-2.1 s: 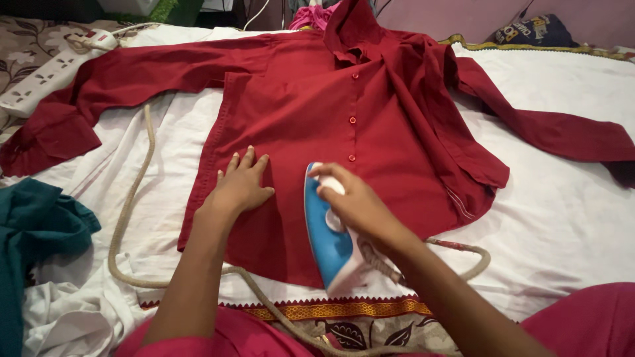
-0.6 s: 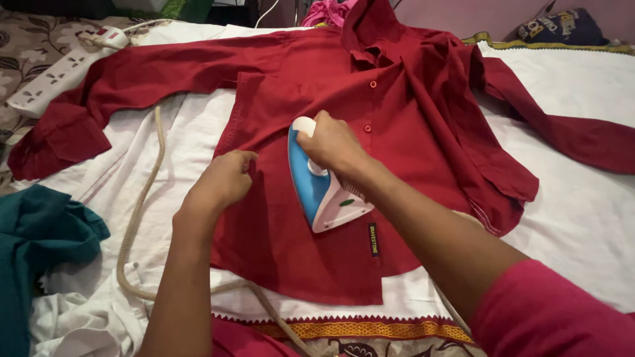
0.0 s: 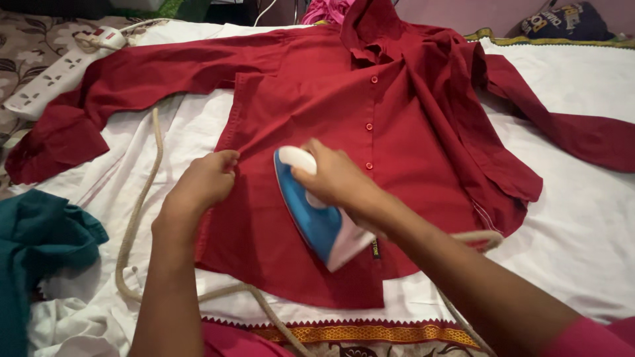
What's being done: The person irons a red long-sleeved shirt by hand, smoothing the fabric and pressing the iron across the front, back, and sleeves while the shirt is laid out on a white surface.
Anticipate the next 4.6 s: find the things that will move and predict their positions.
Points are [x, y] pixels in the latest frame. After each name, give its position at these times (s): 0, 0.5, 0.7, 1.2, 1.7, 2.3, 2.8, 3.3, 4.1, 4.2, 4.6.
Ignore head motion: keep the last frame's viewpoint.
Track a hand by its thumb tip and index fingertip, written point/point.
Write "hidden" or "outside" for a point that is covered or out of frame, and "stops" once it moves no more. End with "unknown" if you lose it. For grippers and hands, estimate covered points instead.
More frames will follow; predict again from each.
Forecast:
blue and white iron: [319, 211] [305, 249] [275, 230] [301, 289] [413, 243] [421, 158] [426, 174] [407, 220] [438, 186] [443, 194] [449, 195]
left hand: [227, 172]/[235, 154] [213, 181]/[206, 177] [190, 175]/[186, 173] [177, 152]/[181, 154] [268, 157]/[264, 153] [356, 216]/[352, 209] [399, 278]/[405, 267] [398, 233]/[390, 228] [417, 275]/[411, 265] [411, 277]/[414, 267] [418, 274]/[415, 268]
right hand: [294, 173]/[301, 157] [275, 220]/[275, 198] [236, 204]/[235, 186] [284, 295]/[253, 267] [408, 212]/[409, 193] [412, 116]/[419, 109] [415, 134]/[420, 119] [398, 180]/[408, 169] [429, 142]/[442, 131] [434, 153]/[443, 142] [448, 158]/[459, 143]

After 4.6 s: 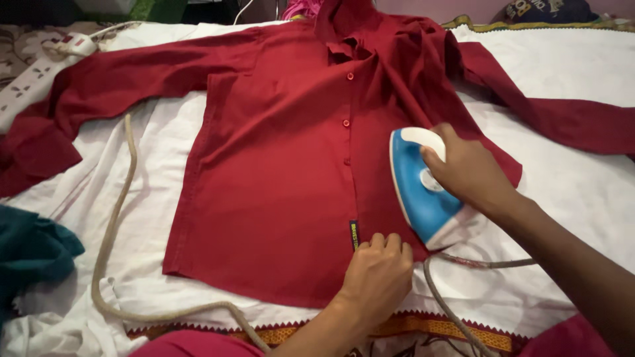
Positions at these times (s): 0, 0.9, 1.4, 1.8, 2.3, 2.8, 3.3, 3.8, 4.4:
blue and white iron: [429, 188] [392, 180] [400, 147] [401, 176] [406, 183] stops
left hand: [400, 269]/[396, 264] [370, 218]/[344, 169] [364, 212]/[353, 173] [342, 198]/[343, 191] [366, 223]/[354, 181] [269, 168]/[224, 144] [299, 139]/[273, 101] [314, 155]/[296, 117] [322, 180]/[309, 152]
right hand: [425, 151]/[437, 135] [380, 143]/[387, 130] [390, 107]/[395, 104] [389, 140]/[393, 127] [394, 150]/[396, 133] stops

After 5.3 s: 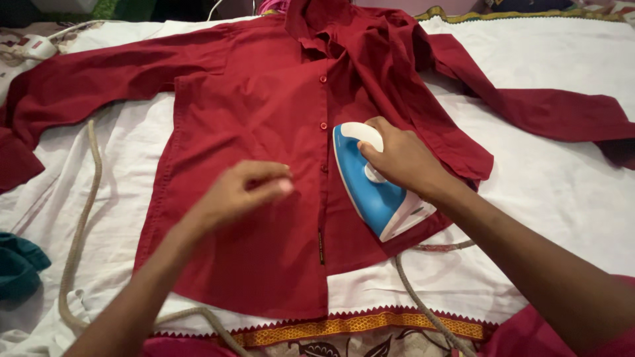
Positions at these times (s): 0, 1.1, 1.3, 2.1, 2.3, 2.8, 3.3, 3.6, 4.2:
blue and white iron: [377, 181] [376, 178] [375, 177] [374, 179] [376, 178] [376, 183] [390, 186] [339, 184] [231, 212]
red long-sleeved shirt: [319, 155] [317, 149] [316, 149] [291, 171] stops
left hand: [283, 190]/[286, 174] [189, 125]/[189, 129] [190, 135]/[176, 132] [240, 128]/[221, 100] [207, 121]/[180, 101] [254, 170]/[229, 131] [198, 184]/[164, 162] [150, 237]/[136, 219] [93, 196]/[77, 181]
right hand: [362, 146]/[366, 132] [360, 144]/[365, 128] [359, 142]/[362, 126] [359, 144]/[364, 127] [359, 144]/[363, 128] [357, 146]/[364, 132] [371, 152]/[376, 139] [320, 145]/[328, 121] [187, 174]/[200, 164]

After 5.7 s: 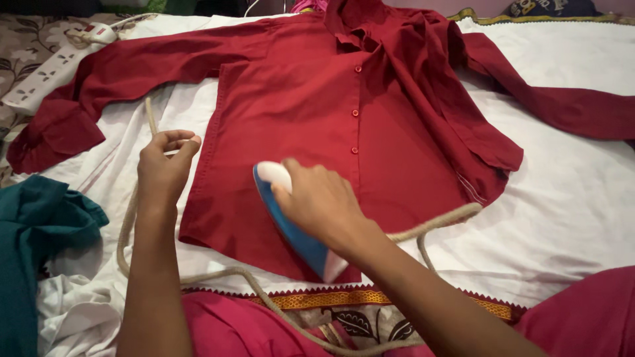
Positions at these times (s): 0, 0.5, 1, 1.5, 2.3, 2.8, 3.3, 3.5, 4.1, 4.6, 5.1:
blue and white iron: [300, 223] [305, 192] [308, 193] [317, 216] [414, 173] [403, 155] [417, 153] [397, 145] [373, 187] [311, 199] [348, 207]
red long-sleeved shirt: [349, 139] [349, 139] [349, 139] [349, 139] [349, 139] [349, 139] [359, 124] [354, 129] [350, 126] stops
left hand: [196, 140]/[190, 138] [236, 145]/[221, 136] [258, 174]/[252, 145] [260, 175]/[253, 146] [287, 176]/[256, 144] [363, 192]/[350, 153] [232, 89]/[225, 91] [182, 64]/[176, 62] [278, 164]/[268, 138] [242, 134]/[237, 123] [268, 144]/[268, 139]
right hand: [275, 188]/[286, 172] [287, 136]/[280, 117] [290, 145]/[286, 123] [303, 175]/[295, 153] [404, 133]/[396, 122] [397, 110]/[395, 102] [408, 113]/[408, 98] [384, 101]/[383, 90] [359, 159]/[359, 136] [288, 156]/[295, 143] [338, 171]/[343, 160]

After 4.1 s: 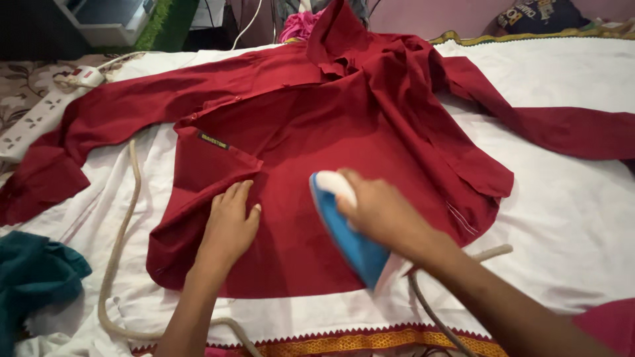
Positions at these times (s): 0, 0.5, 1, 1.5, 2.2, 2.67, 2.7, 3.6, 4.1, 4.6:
blue and white iron: [355, 228] [292, 242] [330, 250] [393, 213] [301, 236] [418, 223] [420, 224] [369, 245] [354, 205] [398, 221]
left hand: [258, 204]/[248, 177] [218, 179]/[214, 166] [246, 186]/[248, 178] [256, 214]/[241, 184] [231, 185]/[231, 182] [262, 223]/[244, 187] [262, 224]/[244, 187] [255, 218]/[245, 187] [254, 218]/[245, 188] [261, 222]/[244, 187]
right hand: [339, 200]/[339, 174] [266, 200]/[274, 183] [317, 214]/[324, 199] [381, 167]/[387, 156] [282, 195]/[297, 187] [404, 180]/[415, 170] [409, 181]/[420, 171] [348, 216]/[349, 195] [333, 166]/[342, 154] [383, 184]/[392, 173]

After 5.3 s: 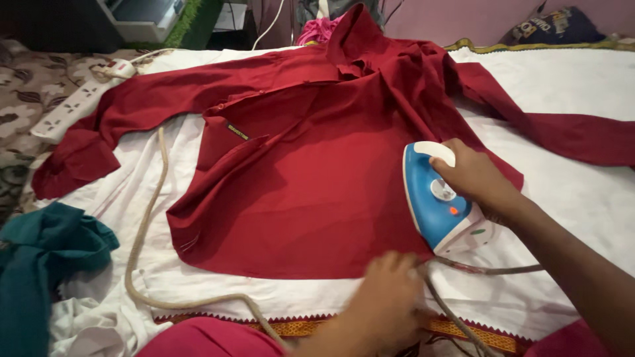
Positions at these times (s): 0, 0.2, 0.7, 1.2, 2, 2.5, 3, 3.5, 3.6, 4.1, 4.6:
blue and white iron: [443, 198] [438, 187] [445, 211] [463, 235] [459, 237] [457, 235] [504, 191] [476, 200] [472, 202] [507, 186] [519, 168]
red long-sleeved shirt: [347, 157] [347, 157] [347, 157] [345, 156] [350, 154] [343, 151] [334, 153] stops
left hand: [421, 311]/[422, 275] [455, 338]/[445, 304] [386, 232]/[395, 228] [431, 116]/[430, 118] [451, 116]/[445, 111] [340, 150]/[336, 133] [337, 180]/[308, 150] [316, 209]/[300, 173] [363, 218]/[356, 190] [441, 249]/[435, 249] [462, 259]/[462, 248]
right hand: [431, 160]/[439, 153] [424, 150]/[430, 145] [436, 181]/[439, 168] [460, 205]/[468, 195] [449, 212]/[457, 198] [467, 223]/[453, 195] [509, 155]/[517, 148] [476, 167]/[481, 159] [473, 171]/[479, 164] [511, 153]/[524, 141] [528, 135]/[531, 124]

